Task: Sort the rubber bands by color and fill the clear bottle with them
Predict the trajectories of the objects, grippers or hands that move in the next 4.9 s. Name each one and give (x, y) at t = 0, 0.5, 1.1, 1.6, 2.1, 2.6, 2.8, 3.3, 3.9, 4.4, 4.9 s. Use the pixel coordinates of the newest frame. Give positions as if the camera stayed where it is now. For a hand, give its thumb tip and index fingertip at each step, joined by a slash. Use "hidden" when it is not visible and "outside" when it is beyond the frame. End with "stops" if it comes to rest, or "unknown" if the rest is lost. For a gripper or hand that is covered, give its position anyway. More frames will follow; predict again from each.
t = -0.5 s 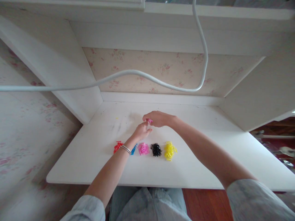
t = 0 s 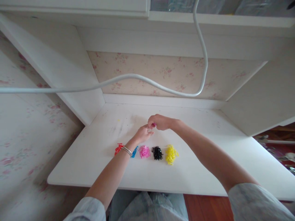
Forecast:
pink bottle cap: (153, 125) (166, 123) (170, 134) stops
pink rubber band: hidden hidden hidden hidden hidden hidden hidden hidden (148, 151) (153, 137) (150, 127)
left hand: (154, 133)/(154, 128) (152, 136)/(154, 129) (149, 138)/(150, 131) (148, 139)/(147, 129) (113, 152)/(113, 151) (116, 156)/(116, 153) (116, 156)/(116, 152) (119, 158)/(119, 154) (143, 157)/(143, 151) (138, 160)/(139, 156) (138, 158)/(139, 156)
right hand: (158, 125)/(151, 130) (166, 124)/(162, 122) (169, 137)/(171, 135) (170, 138)/(169, 129) (171, 140)/(168, 130) (179, 153)/(178, 148) (166, 166)/(162, 162) (150, 158)/(147, 155) (150, 152)/(147, 155) (155, 137)/(153, 138) (153, 128)/(149, 127)

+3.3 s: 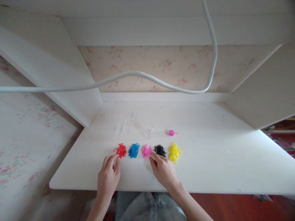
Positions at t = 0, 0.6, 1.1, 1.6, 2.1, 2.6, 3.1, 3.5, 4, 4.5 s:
pink rubber band: hidden (150, 151) (155, 136) (151, 126) (150, 137) (150, 137) (150, 137) hidden hidden hidden
pink rubber band: hidden hidden hidden hidden hidden (141, 148) (147, 130) (150, 127) hidden hidden
left hand: (120, 160)/(119, 156) (145, 158)/(145, 152) (140, 161)/(141, 157) (140, 159)/(141, 156) (140, 159)/(141, 156) (139, 150)/(140, 149) (147, 132)/(147, 132) (150, 128)/(150, 127) (142, 147)/(143, 146) (143, 160)/(142, 157)
right hand: (153, 158)/(149, 155) (152, 153)/(150, 155) (156, 137)/(155, 138) (154, 127)/(150, 127) (158, 149)/(154, 148) (155, 160)/(151, 157) (155, 160)/(152, 158) (156, 160)/(152, 157) (154, 158)/(153, 158) (156, 159)/(152, 155)

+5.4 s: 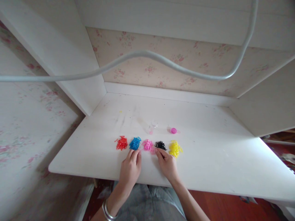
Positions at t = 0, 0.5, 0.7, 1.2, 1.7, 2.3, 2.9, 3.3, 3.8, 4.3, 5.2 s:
pink rubber band: (153, 150) (153, 153) (153, 152) (154, 152) (156, 155) (157, 124) hidden hidden hidden hidden hidden
pink rubber band: hidden (143, 145) (149, 129) (155, 123) hidden hidden hidden hidden hidden hidden hidden
pink rubber band: hidden hidden hidden hidden hidden hidden hidden hidden (154, 149) (157, 128) hidden
left hand: (140, 154)/(141, 152) (141, 149)/(142, 146) (147, 133)/(148, 130) (154, 125)/(153, 125) (148, 140)/(149, 137) (154, 158)/(155, 155) (155, 155)/(155, 155) (156, 155)/(156, 154) (157, 155)/(157, 155) (158, 128)/(156, 130) unknown
right hand: (157, 150)/(154, 149) (158, 156)/(154, 156) (158, 156)/(154, 155) (158, 157)/(155, 155) (160, 157)/(156, 157) (161, 123)/(159, 125) (161, 124)/(158, 125) (168, 148)/(164, 147) (168, 159)/(164, 158) (169, 160)/(165, 159) (156, 156)/(154, 155)

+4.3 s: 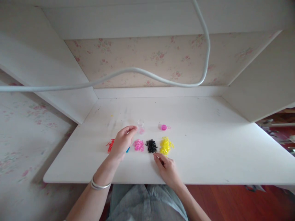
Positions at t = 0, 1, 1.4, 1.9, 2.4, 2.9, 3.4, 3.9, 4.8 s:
pink rubber band: hidden hidden hidden (130, 142) (140, 122) hidden hidden hidden hidden
pink rubber band: hidden hidden hidden hidden hidden hidden (133, 149) (131, 149) (138, 122)
right hand: (156, 157)/(153, 156) (143, 154)/(141, 154) (133, 148)/(133, 148) (132, 143)/(133, 148) (142, 120)/(142, 121) (141, 121)/(141, 121) (144, 154)/(143, 153) (144, 153)/(143, 154) (144, 153)/(145, 156)

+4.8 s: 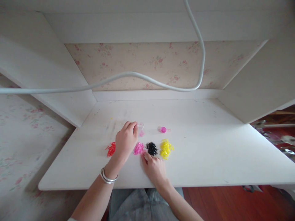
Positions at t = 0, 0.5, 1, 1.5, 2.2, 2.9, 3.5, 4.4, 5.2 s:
pink rubber band: hidden hidden (143, 154) (145, 149) (139, 124) hidden hidden hidden hidden
pink rubber band: hidden hidden hidden hidden hidden hidden (134, 151) (139, 125) hidden
pink rubber band: hidden hidden hidden hidden hidden hidden hidden (145, 151) (146, 135)
left hand: (137, 126)/(138, 125) (133, 145)/(135, 143) (136, 160)/(138, 157) (133, 158)/(134, 156) (131, 158)/(133, 157) (132, 157)/(133, 157) (133, 154)/(133, 153) (137, 127)/(138, 125) (137, 156)/(138, 151)
right hand: (145, 156)/(145, 159) (148, 156)/(145, 150) (147, 156)/(144, 155) (147, 150)/(146, 150) (140, 124)/(141, 124) (144, 152)/(143, 151) (145, 155)/(143, 153) (147, 155)/(144, 153) (148, 136)/(147, 138)

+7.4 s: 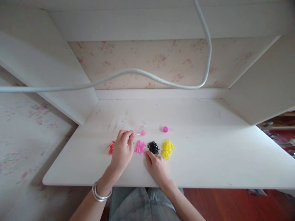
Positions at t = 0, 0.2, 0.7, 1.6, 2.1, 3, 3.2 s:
pink rubber band: (137, 134) (139, 124) hidden hidden hidden hidden hidden
pink rubber band: hidden hidden (146, 153) (148, 124) (142, 123) hidden hidden
left hand: (133, 135)/(134, 134) (136, 126)/(137, 125) (137, 126)/(138, 124) (133, 155)/(134, 150) (132, 156)/(135, 155) (133, 156)/(136, 153) (133, 155)/(137, 151)
right hand: (148, 156)/(146, 155) (149, 155)/(146, 155) (150, 154)/(147, 152) (150, 126)/(149, 125) (145, 124)/(144, 122) (148, 156)/(146, 159) (148, 156)/(146, 157)

